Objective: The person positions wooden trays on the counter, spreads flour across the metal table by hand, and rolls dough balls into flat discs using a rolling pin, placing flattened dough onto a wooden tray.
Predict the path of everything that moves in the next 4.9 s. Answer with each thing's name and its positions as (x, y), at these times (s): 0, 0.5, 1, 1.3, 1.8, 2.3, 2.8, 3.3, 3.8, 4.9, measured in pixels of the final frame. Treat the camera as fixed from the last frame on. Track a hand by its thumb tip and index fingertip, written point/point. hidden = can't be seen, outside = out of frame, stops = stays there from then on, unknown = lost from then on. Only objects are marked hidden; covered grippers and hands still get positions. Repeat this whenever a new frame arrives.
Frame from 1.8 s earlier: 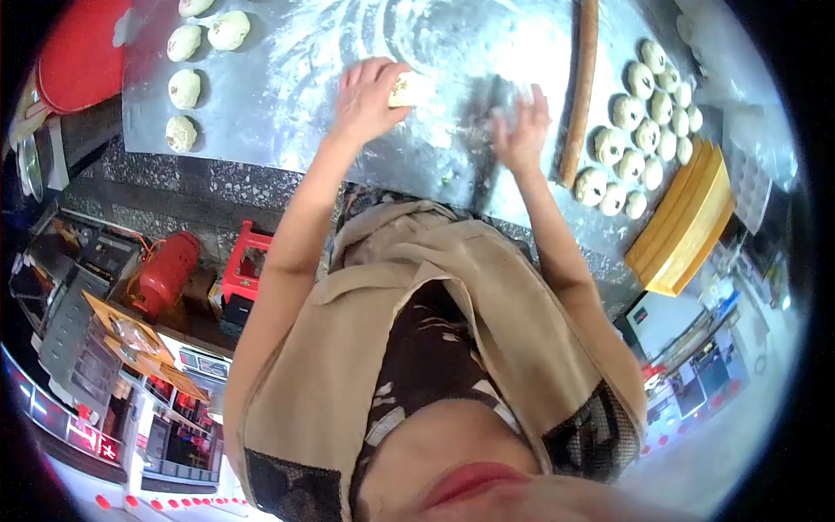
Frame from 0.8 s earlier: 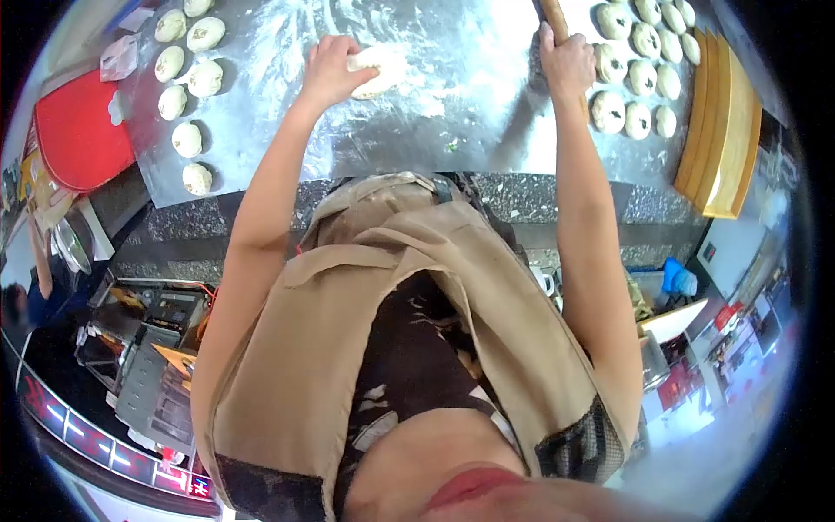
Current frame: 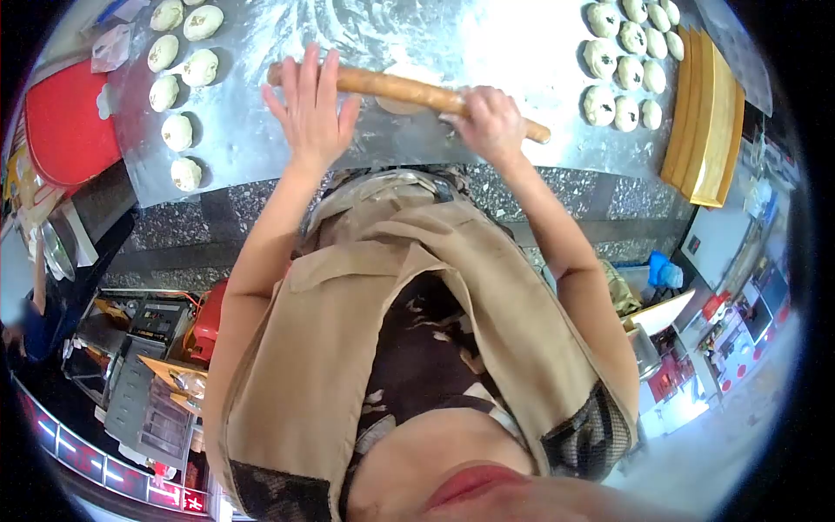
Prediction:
wooden rolling pin: (407, 91) (405, 102) (399, 68) (410, 115) (380, 99) (370, 71) (413, 134) (352, 73) (330, 76) (368, 95)
filled dough piece: (406, 89) (406, 89) (406, 89) (398, 71) (362, 80) (362, 80) (378, 83) (361, 89) stops
left hand: (360, 90)/(341, 51) (357, 118)/(337, 85) (342, 66)/(321, 37) (384, 87)/(366, 63) (321, 101)/(306, 77) (306, 61)/(285, 33) (371, 56)/(366, 36) (275, 78)/(250, 58) (260, 104)/(229, 93) (341, 140)/(303, 116)
right hand: (448, 113)/(463, 91) (443, 77)/(462, 48) (429, 15)/outside (435, 120)/(445, 85) (394, 72)/(413, 38) (380, 27)/outside (442, 133)/(432, 104) (346, 28)/outside (311, 15)/outside (396, 69)/(390, 33)

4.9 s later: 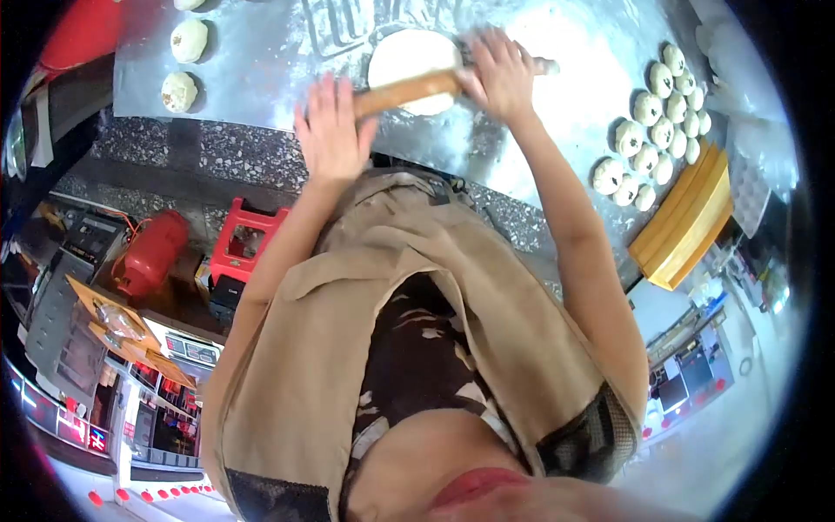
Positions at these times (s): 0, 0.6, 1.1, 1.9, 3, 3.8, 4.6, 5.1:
wooden rolling pin: (424, 86) (418, 93) (403, 136) (429, 104) (564, 74) stops
filled dough piece: (415, 70) (415, 70) (415, 70) (415, 70) (426, 78) (428, 80) (584, 175) (672, 266)
left hand: (372, 118)/(345, 77) (437, 65)/(456, 35) (334, 165)/(334, 137) (392, 94)/(410, 72) (418, 118)/(390, 71) (391, 96)/(384, 56) (589, 215)/(600, 213) (663, 246)/(674, 240)
right hand: (458, 71)/(470, 35) (441, 163)/(461, 139) (456, 138)/(446, 117) (487, 168)/(504, 149) (439, 115)/(457, 80) (422, 137)/(449, 89) (620, 174)/(581, 137) (684, 266)/(677, 252)

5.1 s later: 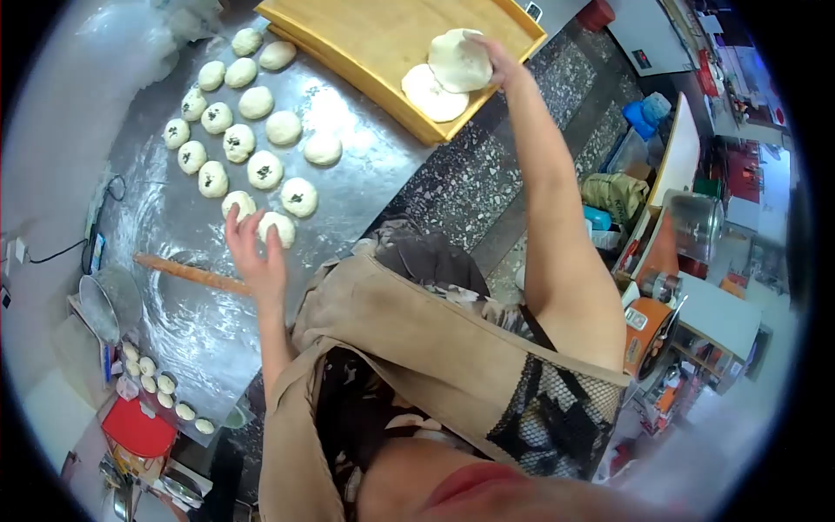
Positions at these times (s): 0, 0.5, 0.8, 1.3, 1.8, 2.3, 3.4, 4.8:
wooden rolling pin: (209, 278) (209, 278) (209, 278) (183, 277) (178, 256) (180, 254) (177, 258) (194, 316)
filled dough piece: (166, 384) (166, 384) (166, 384) (166, 384) (170, 354) (174, 345) (185, 370) (194, 324)
left hand: (272, 230)/(262, 212) (274, 257)/(263, 242) (263, 310)/(247, 303) (168, 387)/(160, 403) (173, 352)/(158, 355) (159, 331)/(153, 335) (192, 361)/(177, 367) (173, 333)/(160, 332)
right hand: (463, 33)/(449, 42) (482, 44)/(477, 34) (362, 68)/(361, 48) (204, 293)/(194, 273) (207, 280)/(202, 261) (209, 279)/(205, 261) (207, 282)/(204, 263) (173, 293)/(162, 277)

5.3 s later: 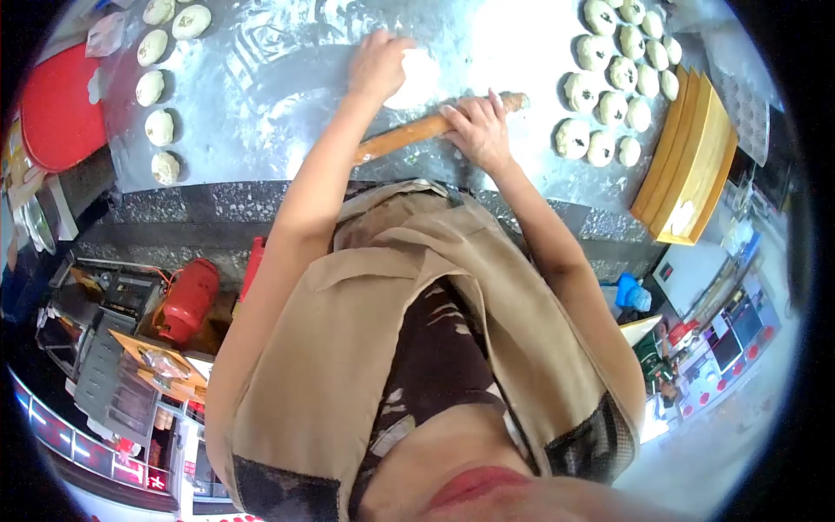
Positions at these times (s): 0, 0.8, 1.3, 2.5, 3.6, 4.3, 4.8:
wooden rolling pin: (420, 130) (380, 88) (403, 128) (310, 122) (311, 81) (400, 77) (363, 106)
filled dough piece: (408, 78) (380, 84) (391, 81) (371, 83) stops
left hand: (404, 62)/(413, 41) (337, 89)/(318, 59) (381, 53)/(366, 26) (259, 169)/(229, 174) (233, 111)/(204, 106) (402, 40)/(407, 9) (365, 90)/(362, 55)
right hand: (450, 134)/(446, 108) (417, 56)/(429, 30) (430, 136)/(432, 107) (268, 70)/(256, 38) (305, 15)/outside (454, 137)/(465, 117) (402, 163)/(407, 131)

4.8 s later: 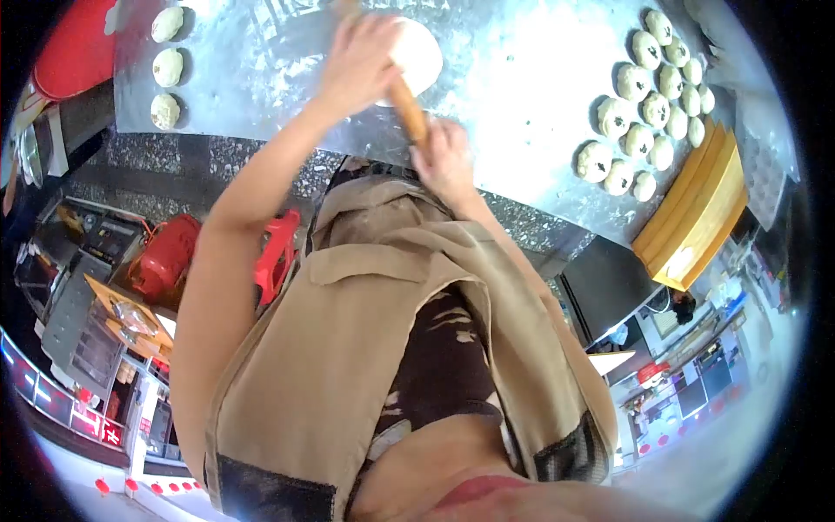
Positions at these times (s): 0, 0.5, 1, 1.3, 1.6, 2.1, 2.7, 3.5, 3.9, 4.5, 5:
wooden rolling pin: (390, 81) (536, 59) (545, 91) (545, 91) (545, 91) (545, 91) (545, 91) (607, 79) (575, 89) stops
filled dough piece: (401, 60) (410, 57) (604, 169) (688, 249) (684, 255) (689, 269) stops
left hand: (397, 64)/(403, 27) (397, 43)/(368, 9) (619, 244)/(629, 237) (655, 268)/(668, 265) (637, 253)/(647, 245) (640, 260)/(650, 251) (606, 244)/(617, 231) (499, 77)/(492, 34) outside (407, 35)/outside outside
right hand: (419, 149)/(432, 116) (527, 112)/(552, 99) (656, 209)/(634, 168) (696, 283)/(705, 264) (684, 268)/(688, 268) (682, 269)/(682, 270) (695, 253)/(698, 255) (581, 98)/(590, 104) (550, 109)/(567, 120) stops

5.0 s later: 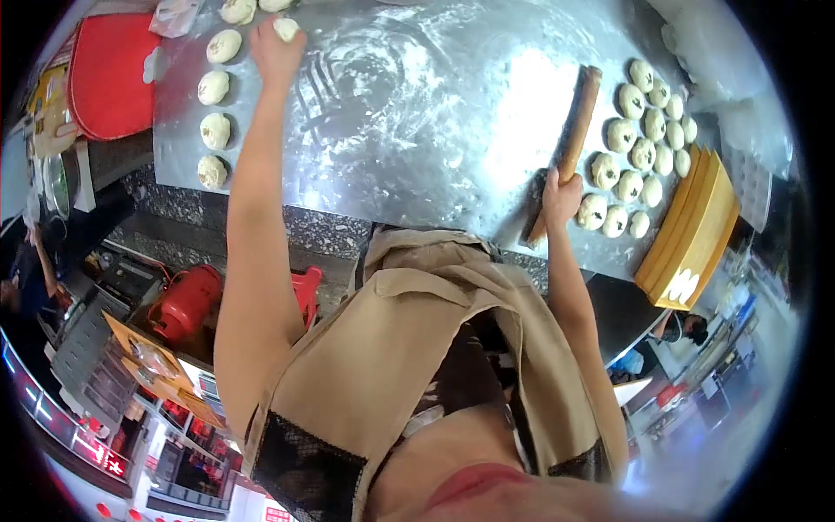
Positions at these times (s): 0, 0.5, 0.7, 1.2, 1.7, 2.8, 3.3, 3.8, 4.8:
wooden rolling pin: (570, 154) (568, 153) (568, 150) (568, 150) (568, 153) (447, 147) (444, 137) (458, 161) (424, 115)
filled dough piece: (283, 30) (419, 80) (413, 76) (419, 89) (432, 58) (443, 123) (443, 123) (446, 118) (425, 120)
left hand: (302, 33)/(278, 17) (464, 73)/(457, 37) (448, 62)/(446, 35) (421, 87)/(411, 66) (453, 78)/(450, 45) (407, 133)/(390, 103) (406, 119)/(390, 90) (438, 128)/(426, 106) (372, 90)/(346, 63)
right hand: (553, 171)/(568, 179) (553, 171)/(567, 178) (554, 167)/(567, 175) (553, 168)/(567, 177) (551, 164)/(566, 177) (473, 138)/(493, 109) (476, 130)/(498, 102) (481, 167)/(490, 141) (442, 70)/(454, 44)

